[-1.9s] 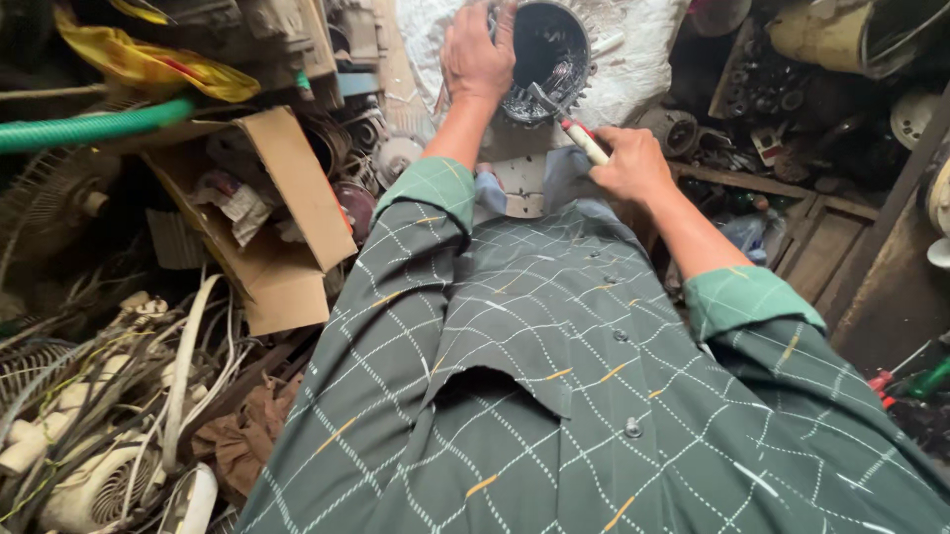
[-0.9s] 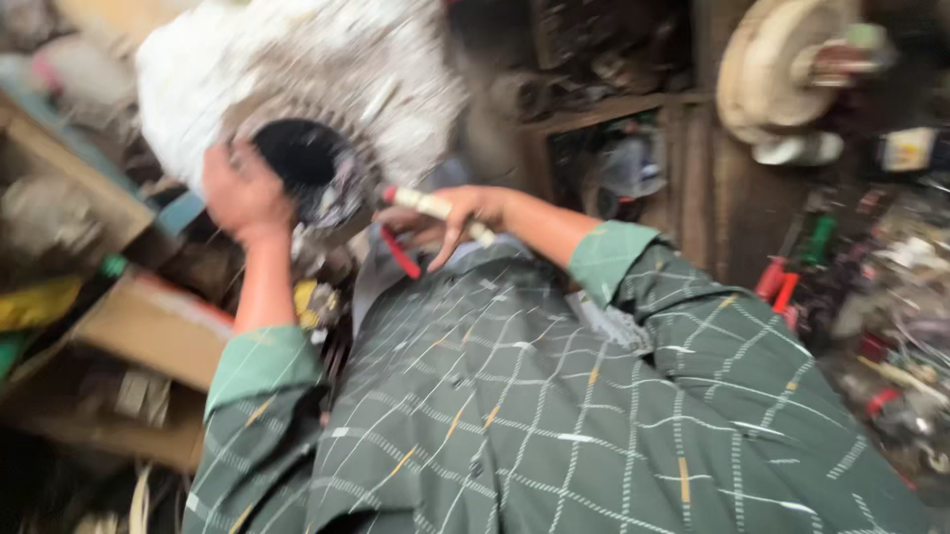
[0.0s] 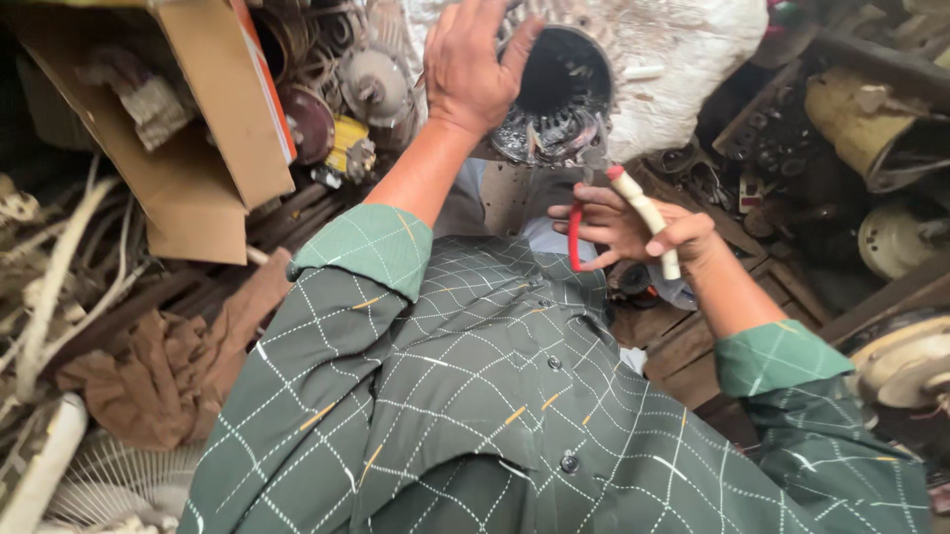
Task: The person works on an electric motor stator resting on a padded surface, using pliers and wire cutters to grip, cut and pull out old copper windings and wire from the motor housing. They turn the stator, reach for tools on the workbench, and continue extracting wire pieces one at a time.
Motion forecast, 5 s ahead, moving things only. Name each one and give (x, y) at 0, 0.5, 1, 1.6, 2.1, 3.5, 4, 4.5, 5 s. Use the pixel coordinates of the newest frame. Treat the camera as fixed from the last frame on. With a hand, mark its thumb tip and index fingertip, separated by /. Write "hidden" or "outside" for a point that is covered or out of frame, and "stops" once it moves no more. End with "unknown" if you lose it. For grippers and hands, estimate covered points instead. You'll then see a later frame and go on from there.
pliers with red and cream handles: (601, 175) (592, 187) (573, 179) (561, 206) (636, 231) (735, 121) (751, 87) (617, 113) (628, 68)
finned electric motor stator: (552, 89) (554, 86) (556, 106) (540, 116) stops
bundle of winding wire strands: hidden hidden hidden hidden hidden (549, 121) (587, 25) (571, 34) (556, 25)
left hand: (537, 23)/outside (545, 30)/(518, 2) (570, 72)/(537, 30) (554, 144)/(523, 152) (638, 168)/(614, 151) (479, 157)/(484, 137) (565, 40)/(564, 83) (573, 28)/(574, 71) (544, 42)/(532, 55)
right hand: (667, 249)/(581, 191) (601, 265)/(580, 212) (561, 223)/(563, 193) (539, 273)/(537, 242) (578, 312)/(579, 250) (623, 82)/(635, 76) (666, 96)/(696, 85) (628, 149)/(637, 120) (647, 127)/(656, 73)

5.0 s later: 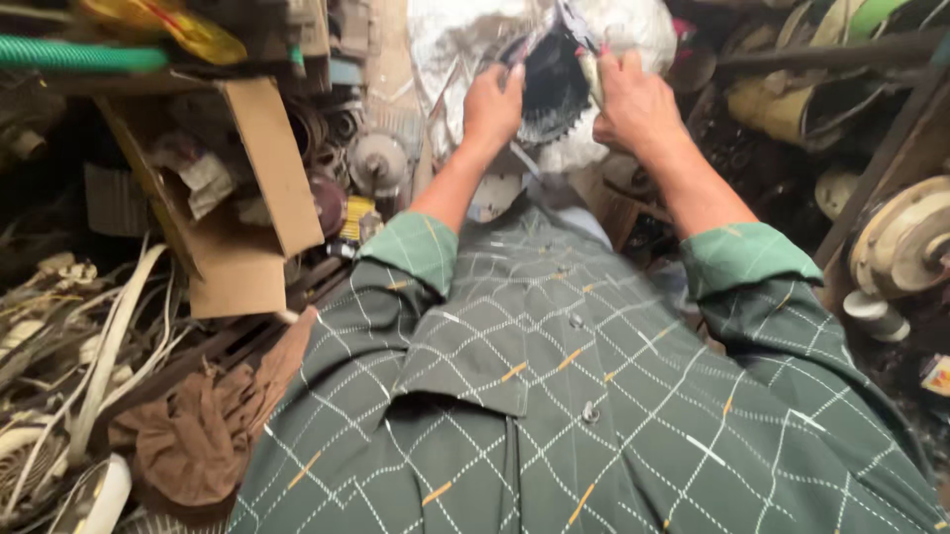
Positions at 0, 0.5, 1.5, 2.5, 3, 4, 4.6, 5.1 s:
pliers with red and cream handles: (589, 49) (602, 47) (561, 83) (602, 79) stops
bundle of winding wire strands: (527, 44) (491, 56) (472, 37) (488, 102) (472, 67) outside outside outside
left hand: (521, 58)/(512, 76) (461, 84)/(470, 59) (456, 49)/(463, 87) (477, 95)/(492, 95) (475, 112)/(480, 107) (458, 59)/(456, 54) (444, 52)/(438, 44) (449, 39)/(456, 53)
right hand: (613, 102)/(609, 58) (588, 103)/(599, 61) (552, 135)/(567, 111) (503, 77)/(511, 51) (492, 73)/(503, 38) (492, 19)/(493, 1) (470, 41)/(473, 29) (493, 17)/(494, 12)

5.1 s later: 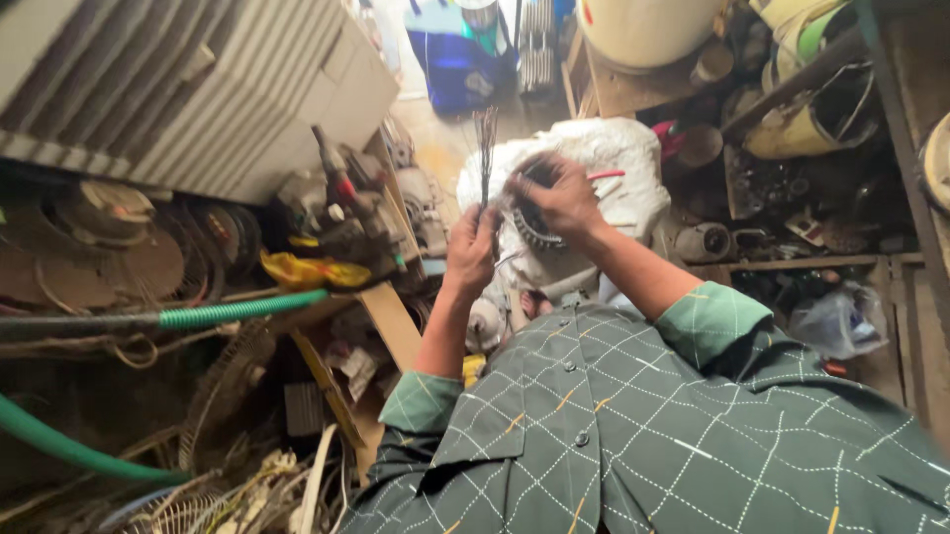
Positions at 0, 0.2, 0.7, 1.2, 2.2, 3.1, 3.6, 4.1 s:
pliers with red and cream handles: (594, 177) (594, 177) (594, 177) (594, 177) (594, 177) (623, 239) (559, 251) (560, 248)
bundle of winding wire strands: (485, 175) (503, 194) (553, 238) (550, 253) (544, 253) (546, 241) hidden hidden
left hand: (492, 212)/(501, 218) (505, 224)/(513, 236) (538, 255)/(522, 283) (522, 262)/(515, 256) (517, 273)/(516, 267) (543, 252)/(543, 245) unknown
right hand: (512, 183)/(512, 180) (533, 200)/(538, 189) (553, 223)/(578, 191) (581, 247)/(578, 239) (579, 237)/(577, 230) (687, 269)/(667, 228) (642, 278)/(585, 244) (638, 271)/(584, 236)

